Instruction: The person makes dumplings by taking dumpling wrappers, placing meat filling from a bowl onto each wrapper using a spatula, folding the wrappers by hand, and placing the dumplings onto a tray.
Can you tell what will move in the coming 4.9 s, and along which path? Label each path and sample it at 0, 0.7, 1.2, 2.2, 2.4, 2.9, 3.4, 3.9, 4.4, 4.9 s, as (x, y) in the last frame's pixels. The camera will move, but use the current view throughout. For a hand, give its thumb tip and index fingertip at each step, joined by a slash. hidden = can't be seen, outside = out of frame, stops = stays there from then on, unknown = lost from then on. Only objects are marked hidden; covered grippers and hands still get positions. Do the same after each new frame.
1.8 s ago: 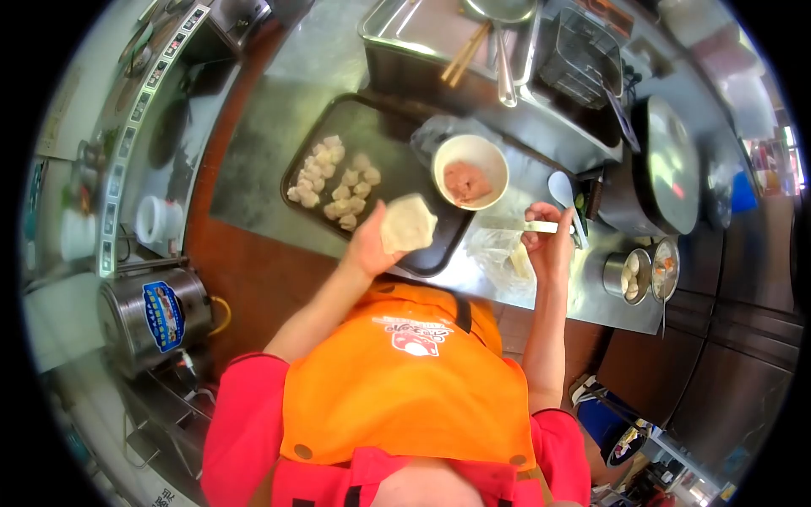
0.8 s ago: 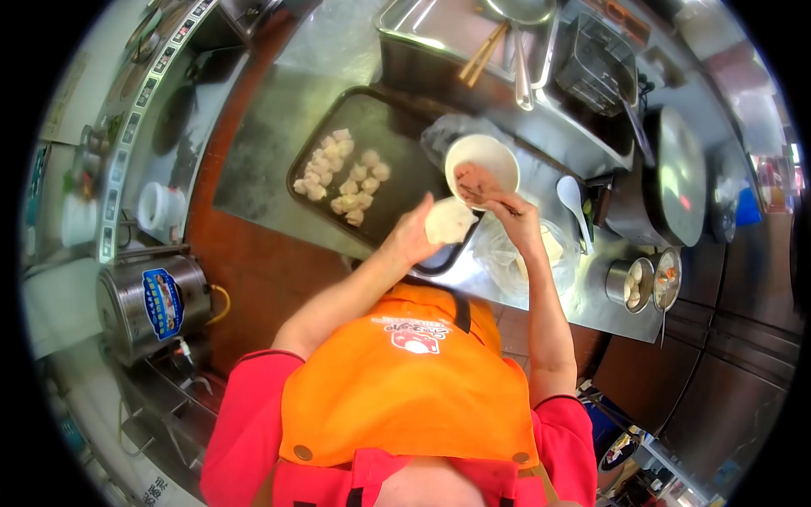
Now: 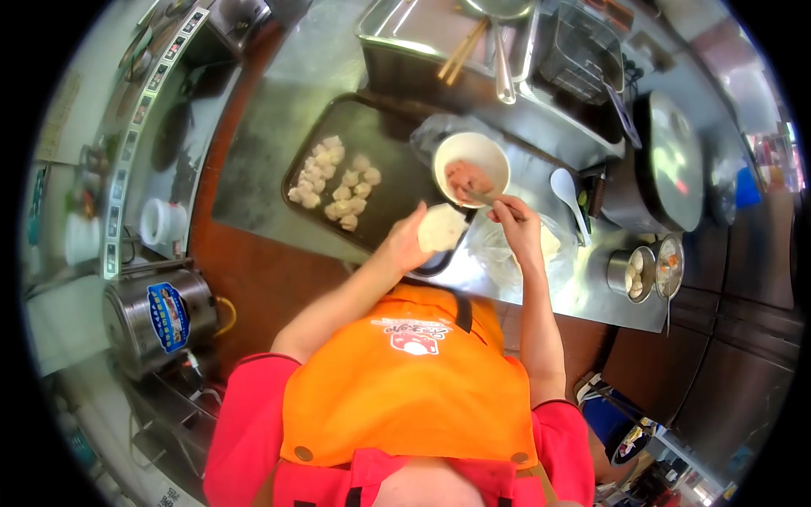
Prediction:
flat metal filling spatula: (492, 203) (467, 229) (476, 231) (482, 223) (470, 229) (469, 223) (460, 238) (455, 233) (570, 282) hidden
dumpling wrapper: (441, 228) (439, 208) (428, 198) (431, 222) (423, 231) (424, 214) (418, 218) (413, 225) (380, 223) (353, 222)
left hand: (422, 200)/(452, 208) (414, 179)/(448, 187) (401, 173)/(437, 175) (382, 181)/(440, 173) (402, 198)/(440, 195) (410, 183)/(418, 200) (424, 198)/(434, 187) (417, 208)/(428, 204) (363, 196)/(366, 191) (424, 220)/(431, 212)
right hand: (498, 204)/(495, 199) (468, 245)/(470, 232) (486, 245)/(482, 234) (505, 226)/(498, 218) (492, 230)/(485, 226) (493, 234)/(490, 227) (479, 243)/(473, 238) (473, 236)/(468, 231) (612, 256)/(595, 255) (523, 258)/(529, 260)

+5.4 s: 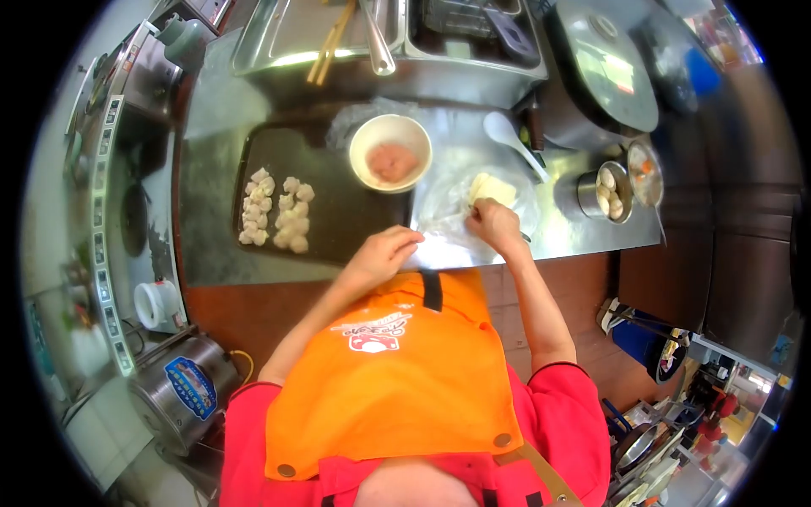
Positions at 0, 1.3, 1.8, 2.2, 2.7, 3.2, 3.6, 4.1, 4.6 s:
flat metal filling spatula: hidden hidden hidden hidden (486, 248) (471, 239) (458, 231) (441, 221) (396, 198)
dumpling wrapper: (490, 193) (460, 215) (448, 221) (445, 228) (459, 231) (446, 217) (389, 222) (400, 213) (340, 229)
dumpling wrapper: hidden hidden hidden hidden (466, 228) (518, 201) (476, 205) (464, 199) (464, 199)
left hand: (414, 246)/(420, 238) (463, 228)/(474, 205) (442, 216)/(449, 203) (443, 216)/(445, 218) (434, 210)/(445, 208) (423, 217)/(442, 205) (365, 206)/(387, 189) (368, 199)/(391, 188) (288, 210)/(356, 190)
right hand: (474, 215)/(480, 214) (468, 215)/(469, 212) (467, 215)/(465, 210) (459, 223)/(457, 215) (486, 222)/(485, 217) (552, 197)/(547, 188) (507, 204)/(504, 196) (411, 189)/(407, 184) (403, 177)/(400, 184)

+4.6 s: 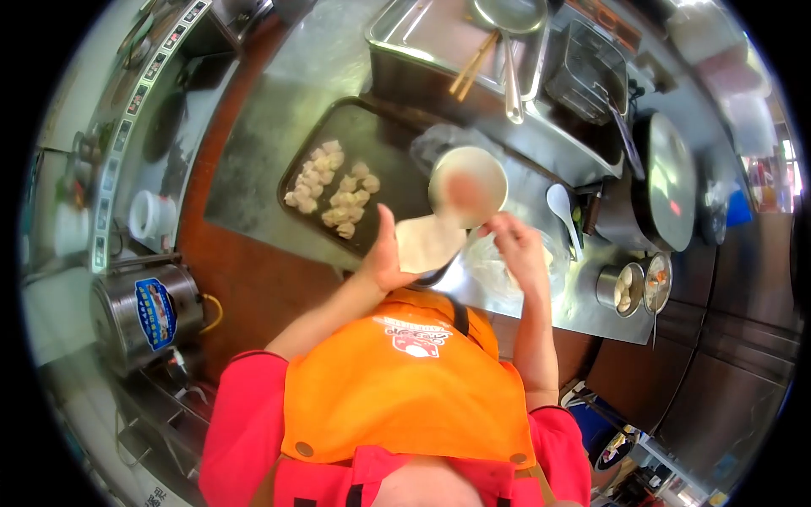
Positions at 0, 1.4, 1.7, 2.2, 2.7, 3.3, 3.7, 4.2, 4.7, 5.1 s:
flat metal filling spatula: (480, 233) (470, 243) (455, 262) (490, 237) (493, 238) (495, 257) (475, 254) (456, 251) (506, 245) (568, 288)
dumpling wrapper: (428, 242) (451, 215) (446, 209) (426, 221) (431, 221) (399, 220) (415, 232) (413, 232) hidden hidden
left hand: (381, 201)/(451, 212) (433, 188)/(462, 192) (430, 180)/(459, 186) (410, 194)/(440, 199) (399, 184)/(444, 183) (370, 194)/(407, 189) (413, 192)/(425, 199) (417, 201)/(429, 195) (386, 180)/(394, 180) (364, 187)/(369, 182)
right hand: (497, 219)/(487, 222) (465, 258)/(471, 240) (457, 286)/(460, 268) (486, 235)/(487, 222) (506, 240)/(500, 234) (506, 256)/(500, 251) (488, 258)/(484, 252) (466, 254)/(462, 247) (513, 237)/(505, 237) (599, 271)/(582, 275)

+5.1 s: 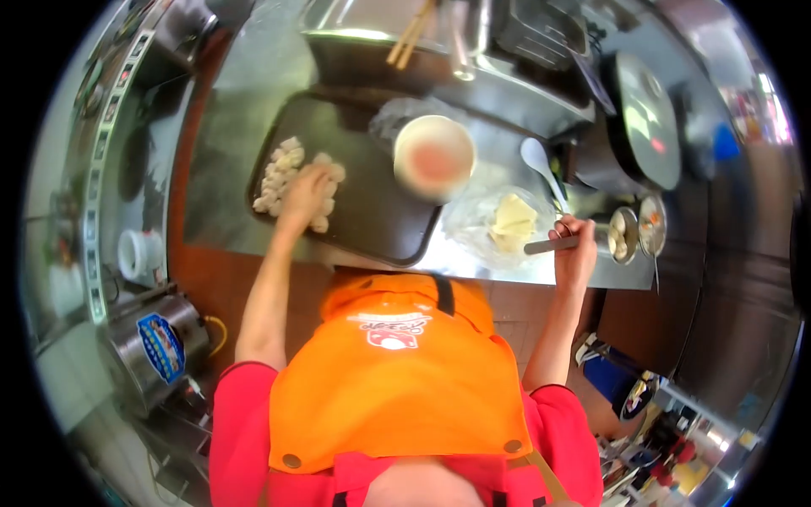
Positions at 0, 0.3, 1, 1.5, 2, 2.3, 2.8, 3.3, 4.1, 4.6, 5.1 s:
flat metal filling spatula: (556, 243) (544, 232) (510, 202) (485, 182) (470, 193) (471, 194) (423, 239) (454, 197) (437, 231) (434, 220) (436, 222)
dumpling wrapper: (513, 219) (518, 218) (443, 230) (379, 227) (404, 212) (398, 217) (399, 192) (397, 213) (370, 199) (369, 222) (370, 215)
left hand: (326, 178)/(330, 172) (337, 183)/(337, 176) (424, 196)/(459, 207) (377, 214)/(386, 215) (392, 183)/(415, 185) (384, 190)/(407, 192) (371, 168)/(404, 167) (380, 188)/(405, 190) (341, 179)/(376, 172) (343, 198)/(380, 187) (358, 178)/(371, 186)
right hand: (586, 222)/(569, 228) (512, 235)/(515, 224) (450, 253)/(442, 246) (478, 172)/(472, 170) (454, 188)/(450, 184) (483, 189)/(472, 186) (423, 256)/(420, 239) (454, 197)/(449, 191) (446, 246)/(443, 231) (446, 219)/(440, 211) (445, 227)/(438, 218)

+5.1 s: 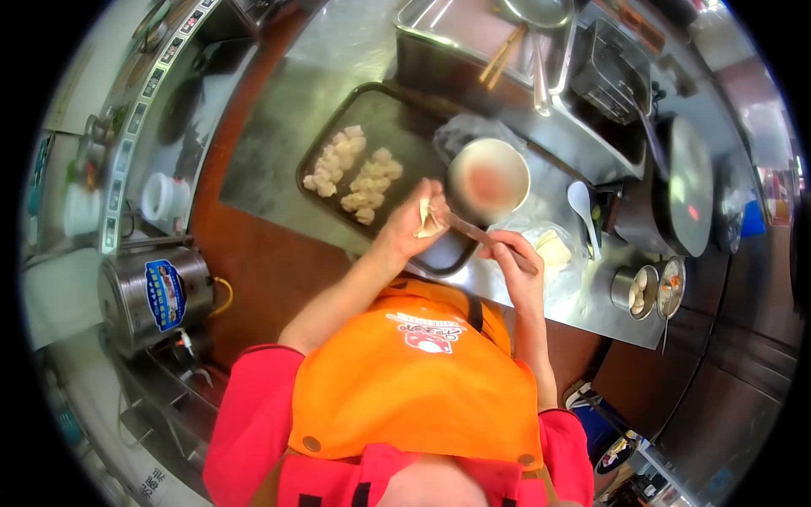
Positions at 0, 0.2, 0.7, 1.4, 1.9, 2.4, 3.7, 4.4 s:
flat metal filling spatula: (488, 241) (476, 256) (479, 242) (521, 264) (570, 242) (525, 206) hidden hidden
clear plastic bag of wrappers: (542, 257) (542, 257) (542, 257) (542, 257) (542, 257) (542, 257) (604, 313) (591, 304)
left hand: (422, 181)/(434, 191) (432, 189)/(445, 181) (435, 203)/(448, 199) (398, 167)/(397, 161) (410, 177)/(416, 156) (485, 272)/(498, 255) (635, 290)/(637, 281) (631, 313)/(635, 307)
right hand: (496, 247)/(491, 237) (488, 258)/(480, 250) (485, 241)/(480, 234) (529, 268)/(527, 260) (576, 250)/(575, 243) (574, 251)/(581, 240) (647, 301)/(644, 291) (576, 277)/(586, 258)

